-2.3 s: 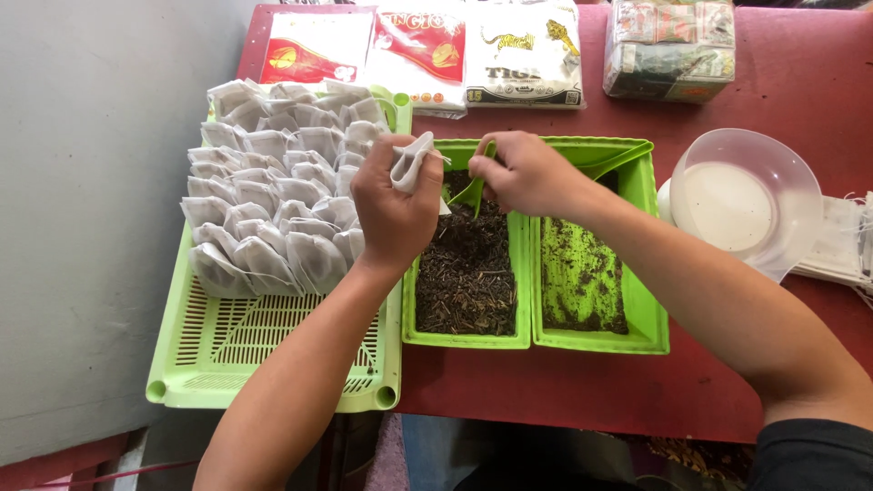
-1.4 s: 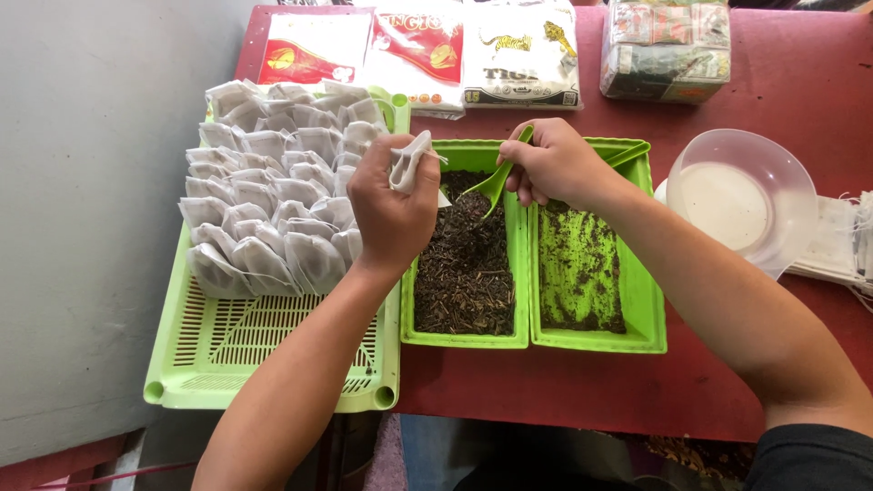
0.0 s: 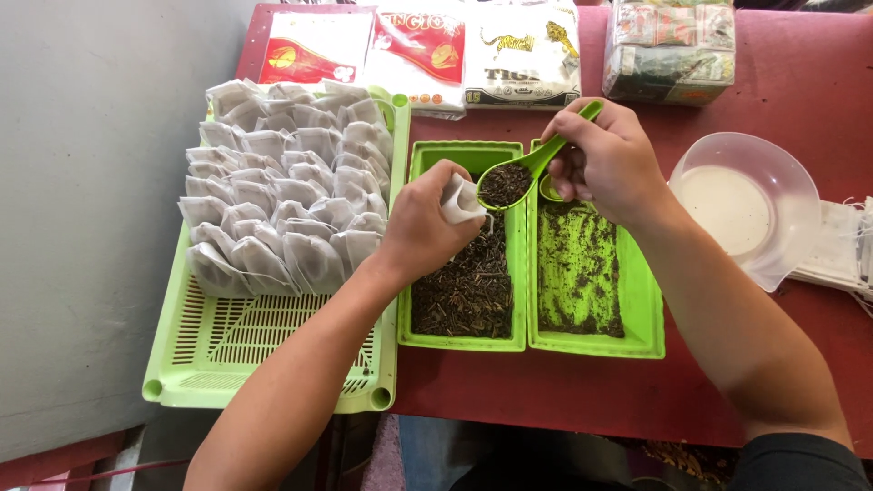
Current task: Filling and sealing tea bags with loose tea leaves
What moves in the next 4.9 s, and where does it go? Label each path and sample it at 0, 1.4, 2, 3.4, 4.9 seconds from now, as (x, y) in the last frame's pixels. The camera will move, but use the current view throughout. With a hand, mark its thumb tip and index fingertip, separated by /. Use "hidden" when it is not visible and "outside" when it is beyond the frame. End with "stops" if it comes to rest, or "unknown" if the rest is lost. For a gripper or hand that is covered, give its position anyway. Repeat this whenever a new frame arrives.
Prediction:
green plastic spoon: (533, 161) (505, 200) (488, 222) (516, 188) (487, 173)
white drawstring tea bag: (461, 203) (471, 218) (461, 211) (478, 207) (419, 168)
left hand: (477, 215)/(469, 189) (492, 222)/(488, 182) (484, 211)/(475, 172) (505, 236)/(497, 181) (447, 166)/(431, 150)
right hand: (561, 116)/(546, 134) (496, 193)/(483, 190) (486, 229)/(471, 217) (514, 197)/(505, 185) (490, 158)/(489, 161)

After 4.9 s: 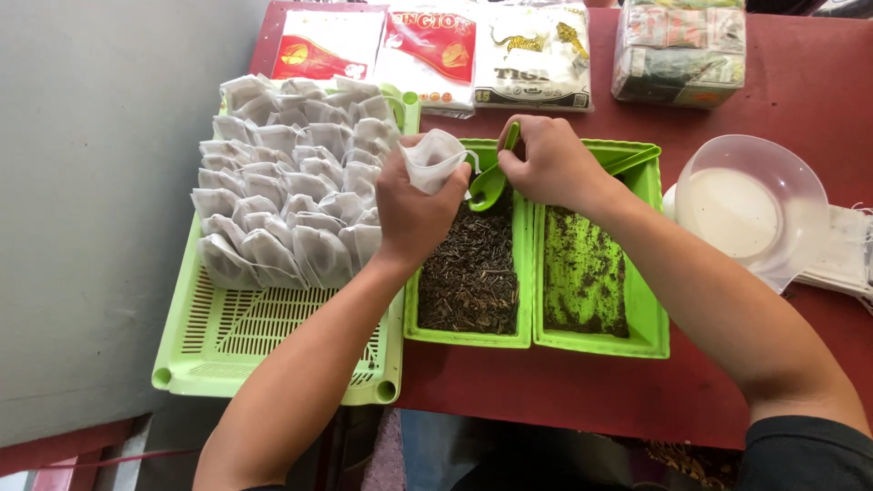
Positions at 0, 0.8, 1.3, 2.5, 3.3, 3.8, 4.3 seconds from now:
green plastic spoon: (498, 170) (482, 173) (472, 168) (489, 199) (483, 207) (490, 194) (512, 189)
white drawstring tea bag: (432, 164) (432, 164) (430, 163) (449, 169) (456, 172) (444, 169) (426, 163)
left hand: (460, 162)/(444, 146) (456, 159)/(443, 147) (453, 156)/(438, 144) (474, 174)/(459, 155) (474, 176)/(460, 153) (466, 168)/(452, 151) (450, 159)/(438, 149)
right hand: (502, 156)/(500, 159) (487, 166)/(491, 158) (476, 168)/(471, 162) (488, 193)/(484, 194) (483, 205)/(476, 211) (492, 181)/(484, 192) (516, 176)/(510, 182)

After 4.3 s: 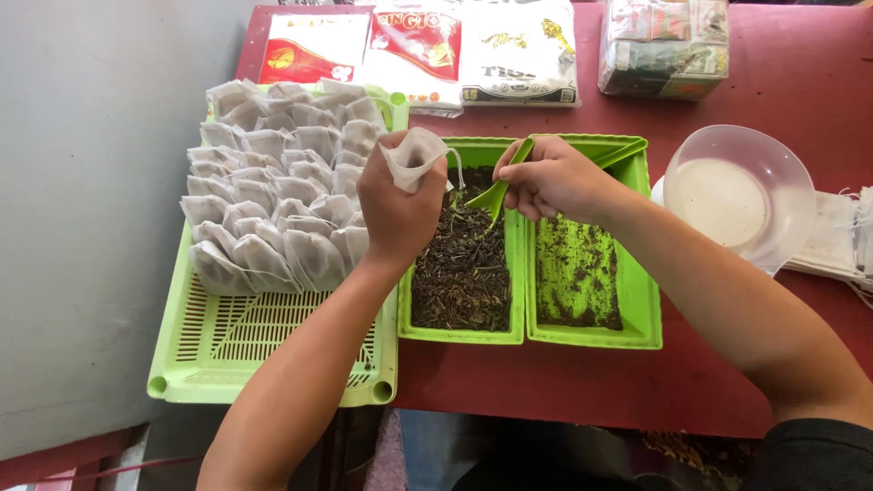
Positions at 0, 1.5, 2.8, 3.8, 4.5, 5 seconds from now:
green plastic spoon: (501, 185) (472, 176) (520, 176) (528, 156) (511, 163) (508, 174)
white drawstring tea bag: (413, 162) (415, 160) (433, 166) (476, 213) (478, 218) (478, 225)
left hand: (437, 158)/(425, 148) (435, 160)/(422, 143) (454, 174)/(438, 145) (504, 236)/(484, 221) (505, 233)/(495, 221) (505, 240)/(494, 230)
right hand: (504, 173)/(498, 179) (479, 163)/(472, 171) (535, 152)/(527, 155) (538, 137)/(538, 144) (516, 155)/(513, 146) (503, 174)/(488, 173)

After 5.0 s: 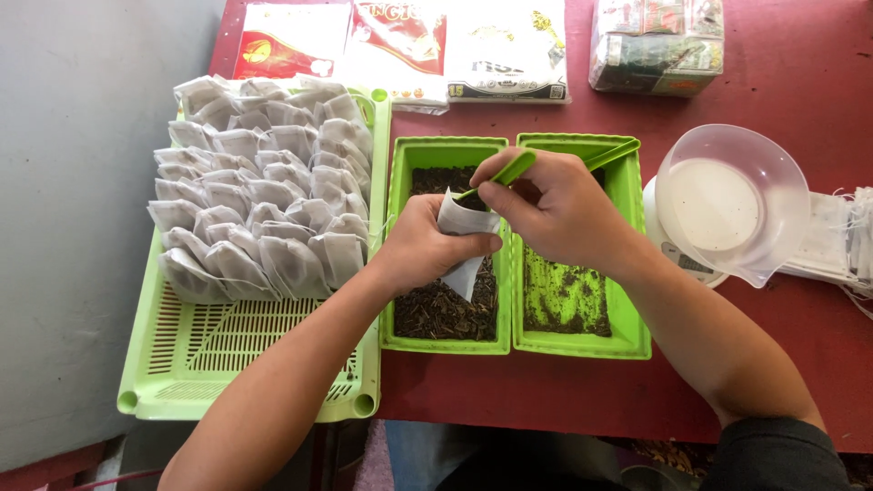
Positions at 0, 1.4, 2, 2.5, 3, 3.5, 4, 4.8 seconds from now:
green plastic spoon: (494, 181) (469, 201) (485, 174) (483, 162) (488, 158) (487, 171) stops
white drawstring tea bag: (465, 232) (440, 208) (441, 207) (434, 199) (438, 194) (493, 221) (599, 216) (591, 223)
left hand: (493, 248)/(482, 237) (484, 216)/(475, 201) (478, 205)/(469, 203) (473, 202)/(460, 198) (470, 190)/(458, 189) (528, 242)/(519, 226) (598, 257)/(599, 233) (613, 239)/(602, 247)
right hand: (489, 181)/(474, 180) (488, 232)/(473, 225) (528, 191)/(505, 189) (493, 145)/(493, 144) (494, 149)/(490, 128) (528, 210)/(529, 209) (661, 195)/(656, 164) (604, 226)/(603, 223)

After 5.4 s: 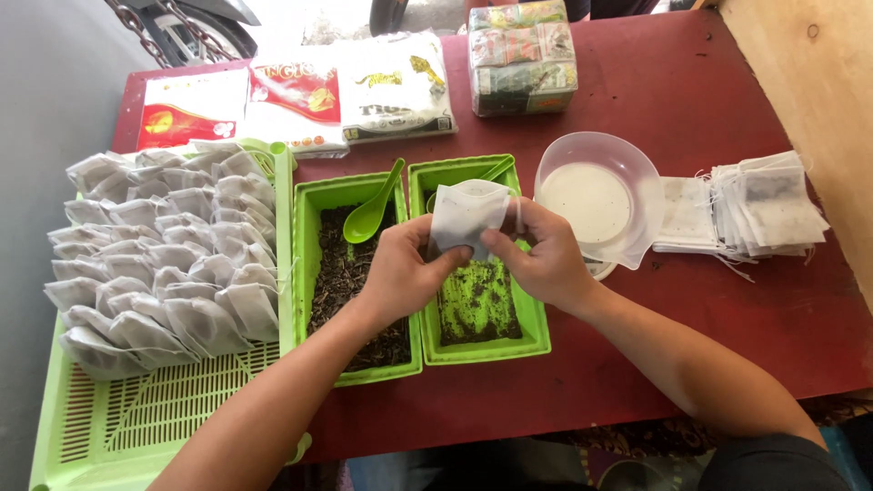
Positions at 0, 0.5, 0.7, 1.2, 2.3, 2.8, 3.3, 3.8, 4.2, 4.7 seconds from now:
white drawstring tea bag: (468, 220) (466, 219) (467, 220) (468, 219) (467, 214) (470, 217) (511, 200) (613, 156) (585, 162) (577, 158)
left hand: (478, 245)/(471, 237) (474, 230)/(469, 229) (456, 227)/(456, 231) (476, 240)/(464, 240) (475, 252)/(461, 215) (477, 253)/(463, 215) (525, 228)/(507, 212) (616, 170)/(590, 172) (576, 162)/(563, 155) (564, 158)/(553, 138)
right hand: (486, 234)/(485, 220) (479, 228)/(477, 217) (483, 227)/(479, 219) (488, 236)/(483, 230) (490, 242)/(486, 226) (487, 244)/(483, 224) (536, 201)/(548, 197) (625, 157)/(634, 153) (599, 160)/(601, 154) (596, 149)/(599, 119)

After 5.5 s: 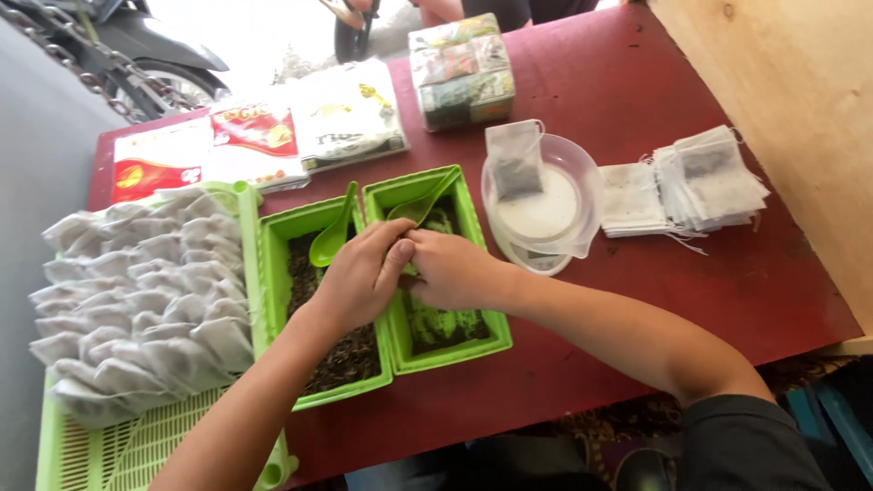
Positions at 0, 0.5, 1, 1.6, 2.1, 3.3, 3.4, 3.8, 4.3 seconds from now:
white drawstring tea bag: (516, 160) (516, 160) (516, 160) (516, 160) (516, 160) (523, 149) (528, 153) (542, 167) (460, 210)
left hand: (410, 243)/(415, 221) (407, 264)/(405, 238) (409, 262)/(407, 235) (409, 263)/(408, 236) (410, 263)/(408, 237) (513, 148)/(515, 118) (513, 146)/(521, 128) (525, 154)/(542, 140) (458, 203)/(460, 168)
right hand: (409, 283)/(411, 263) (398, 291)/(385, 266) (393, 290)/(386, 274) (395, 294)/(391, 274) (396, 292)/(394, 273) (534, 175)/(534, 171) (536, 173)/(535, 171) (551, 157)/(555, 140) (469, 188)/(462, 173)

